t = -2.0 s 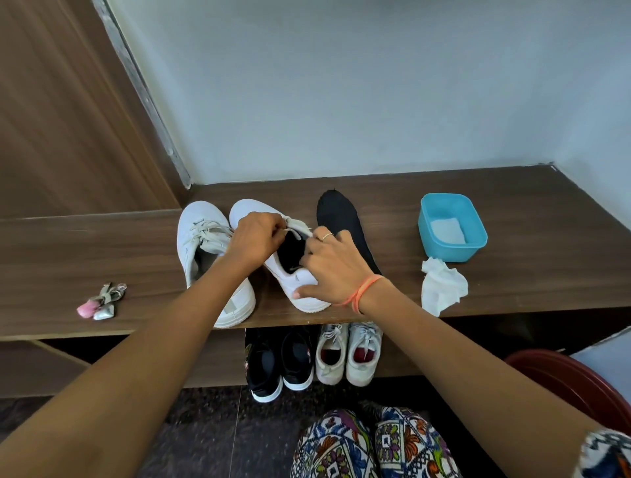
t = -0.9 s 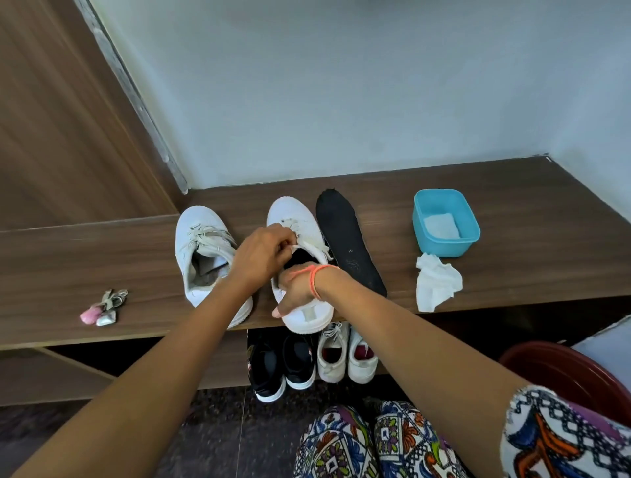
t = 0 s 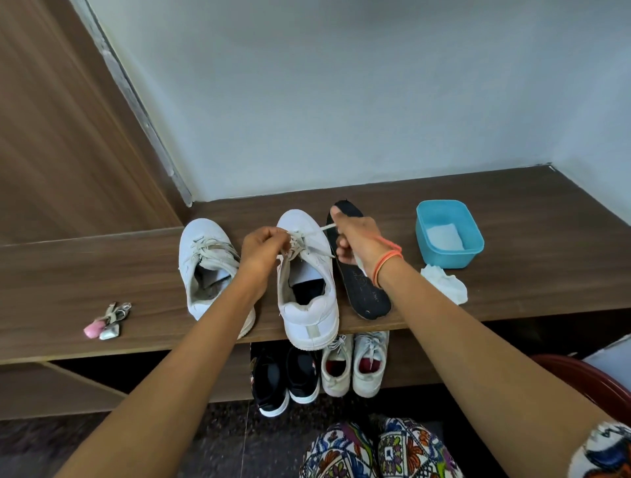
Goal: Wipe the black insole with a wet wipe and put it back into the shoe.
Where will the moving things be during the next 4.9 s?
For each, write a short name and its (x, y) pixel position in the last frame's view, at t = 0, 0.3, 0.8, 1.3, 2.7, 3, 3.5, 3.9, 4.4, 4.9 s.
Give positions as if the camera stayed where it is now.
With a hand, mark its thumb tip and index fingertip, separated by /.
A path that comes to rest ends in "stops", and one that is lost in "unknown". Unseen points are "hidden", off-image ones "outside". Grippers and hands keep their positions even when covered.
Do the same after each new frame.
left hand: (285, 238)/(288, 236) (277, 204)/(272, 186) (235, 194)/(243, 174) (245, 214)/(256, 217) (302, 249)/(294, 250) (286, 242)/(287, 246) (284, 239)/(285, 252) (254, 237)/(248, 252) (279, 269)/(278, 262) (262, 245)/(269, 255)
right hand: (331, 206)/(333, 229) (301, 208)/(293, 219) (319, 240)/(309, 230) (305, 236)/(296, 232) (306, 233)/(310, 228) (298, 247)/(299, 245) (307, 241)/(297, 236) (375, 210)/(358, 224) (313, 255)/(317, 251) (322, 226)/(323, 254)

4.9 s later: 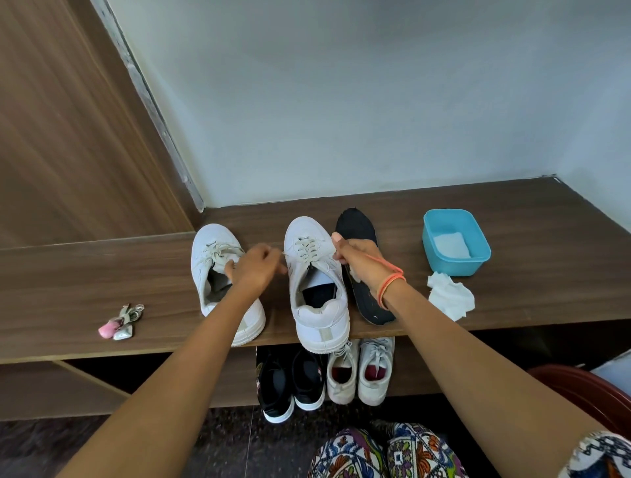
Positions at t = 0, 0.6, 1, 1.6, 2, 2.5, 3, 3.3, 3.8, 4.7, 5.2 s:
left hand: (273, 250)/(281, 260) (282, 220)/(280, 215) (291, 230)/(298, 220) (307, 253)/(303, 249) (298, 245)/(299, 246) (295, 242)/(299, 245) (296, 242)/(299, 245) (283, 244)/(289, 243) (262, 252)/(265, 253) (289, 287)/(293, 287) (299, 268)/(290, 255)
right hand: (333, 232)/(334, 259) (297, 234)/(295, 248) (301, 231)/(294, 250) (308, 238)/(316, 238) (302, 254)/(306, 251) (315, 254)/(301, 247) (316, 248)/(304, 248) (323, 247)/(315, 247) (358, 262)/(353, 262) (327, 263)/(329, 276) (320, 262)/(322, 250)

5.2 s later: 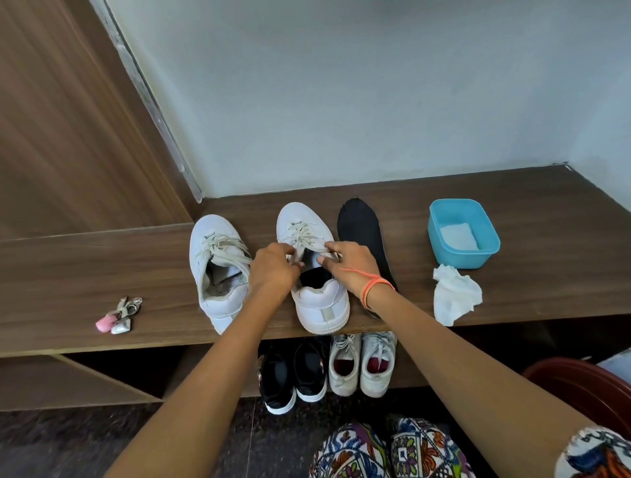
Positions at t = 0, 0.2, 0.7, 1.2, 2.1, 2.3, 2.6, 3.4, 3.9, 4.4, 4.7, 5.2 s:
white lace-up sneaker: (312, 267) (310, 260) (309, 256) (290, 239) stops
black insole: (365, 241) (365, 241) (365, 241) (365, 241) (375, 247) (376, 248) (384, 242) (379, 231) (379, 232) (379, 242) (377, 242) (374, 237)
crumpled white wet wipe: (456, 294) (456, 294) (456, 294) (456, 294) (382, 266) (360, 276) (368, 270) (352, 255) (359, 262) (368, 288) (375, 249) (378, 269)
left hand: (300, 260)/(291, 247) (296, 253)/(290, 240) (264, 272)/(237, 258) (245, 288)/(230, 277) (372, 297)/(358, 267) (366, 311)/(350, 267) (373, 314)/(347, 261) (373, 315)/(348, 267) (372, 315)/(347, 267) (364, 320)/(347, 268) (373, 313)/(348, 268) (375, 313)/(347, 268)
right hand: (322, 254)/(325, 242) (313, 255)/(322, 236) (311, 269)/(332, 248) (289, 274)/(298, 244) (395, 266)/(381, 258) (362, 293)/(352, 279) (373, 281)/(371, 274) (356, 254)/(355, 252) (361, 258)/(364, 258) (377, 291)/(368, 289) (381, 253)/(381, 248) (389, 271)/(382, 269)

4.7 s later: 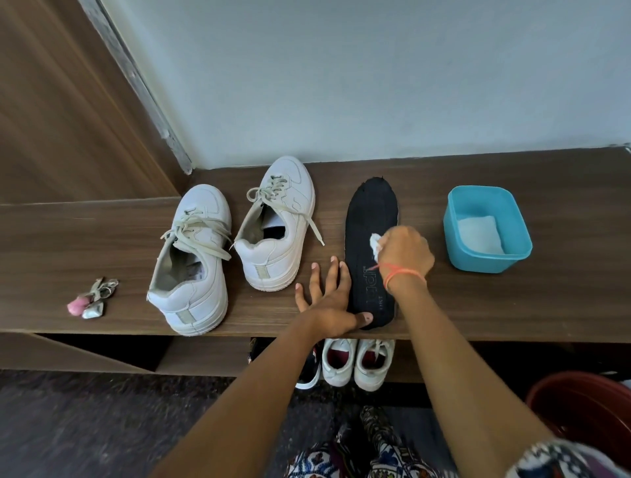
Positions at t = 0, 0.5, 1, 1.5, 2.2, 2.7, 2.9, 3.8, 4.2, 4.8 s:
black insole: (368, 252) (367, 248) (364, 251) (365, 249) (365, 244) (367, 229) (364, 244) (363, 249) (365, 249) (360, 256)
crumpled white wet wipe: (376, 245) (375, 270) (371, 229) (375, 205) (341, 227) (346, 227) (356, 203) (373, 176) (384, 224) (396, 248)
right hand: (385, 247)/(386, 240) (391, 270)/(384, 266) (386, 235)/(383, 230) (387, 205)/(390, 205) (355, 224)/(352, 224) (345, 257)/(347, 240) (354, 238)/(359, 210) (372, 204)/(377, 197) (388, 252)/(392, 242) (366, 265)/(374, 261)

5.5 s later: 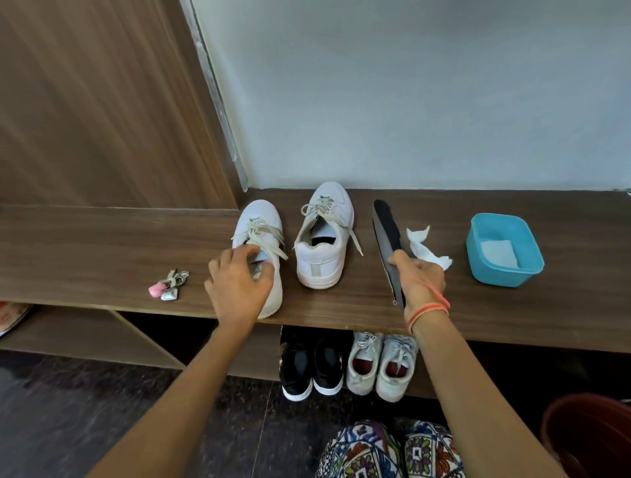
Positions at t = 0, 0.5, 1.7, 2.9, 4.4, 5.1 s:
white lace-up sneaker: (258, 256) (273, 268) (274, 264) (273, 275) stops
black insole: (388, 251) (343, 255) (371, 271) (301, 271) (265, 283) (273, 283)
left hand: (264, 262)/(259, 253) (279, 270)/(283, 270) (265, 241)/(266, 244) (280, 255)/(277, 255) (271, 253)/(277, 257) (273, 265)/(282, 261)
right hand: (392, 257)/(397, 274) (351, 259)/(358, 271) (381, 277)/(390, 292) (335, 233)/(339, 229) (261, 276)/(268, 279) (277, 289)/(279, 285)

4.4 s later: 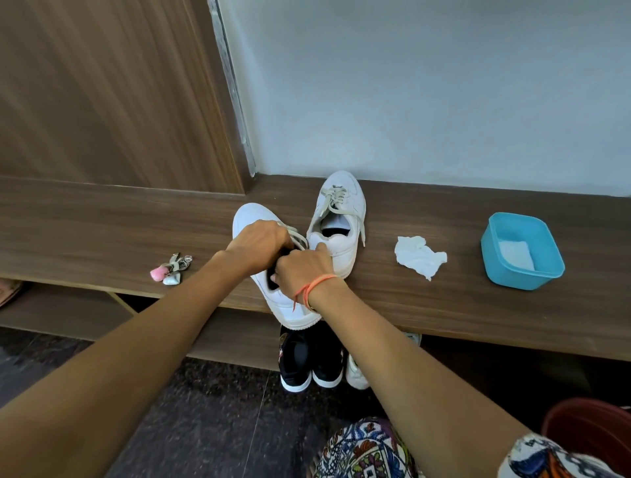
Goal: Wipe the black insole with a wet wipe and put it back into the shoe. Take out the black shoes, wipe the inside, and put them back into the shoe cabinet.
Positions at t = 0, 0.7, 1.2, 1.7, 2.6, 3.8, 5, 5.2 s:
white lace-up sneaker: (336, 224) (336, 224) (339, 236) (327, 314) outside (242, 335) (249, 343) (249, 343)
white lace-up sneaker: (276, 264) (278, 266) (277, 268) (265, 302) outside (211, 337) (216, 342) (216, 342)
black insole: (275, 273) (285, 274) (272, 304) (260, 332) hidden (207, 344) (213, 348) (213, 348)
black shoe with white sole: (295, 359) (295, 359) (295, 359) (295, 359) (295, 359) (295, 359) (283, 354) (281, 353)
left hand: (282, 243)/(287, 247) (284, 255)/(293, 251) (329, 301)/(306, 290) (282, 371)/(279, 349) outside (212, 361)/(214, 355) unknown
right hand: (272, 265)/(278, 269) (290, 281)/(290, 276) (306, 262)/(325, 255) (306, 352)/(305, 333) outside (234, 374)/(236, 358) (305, 368)/(315, 363) (297, 355)/(306, 347)

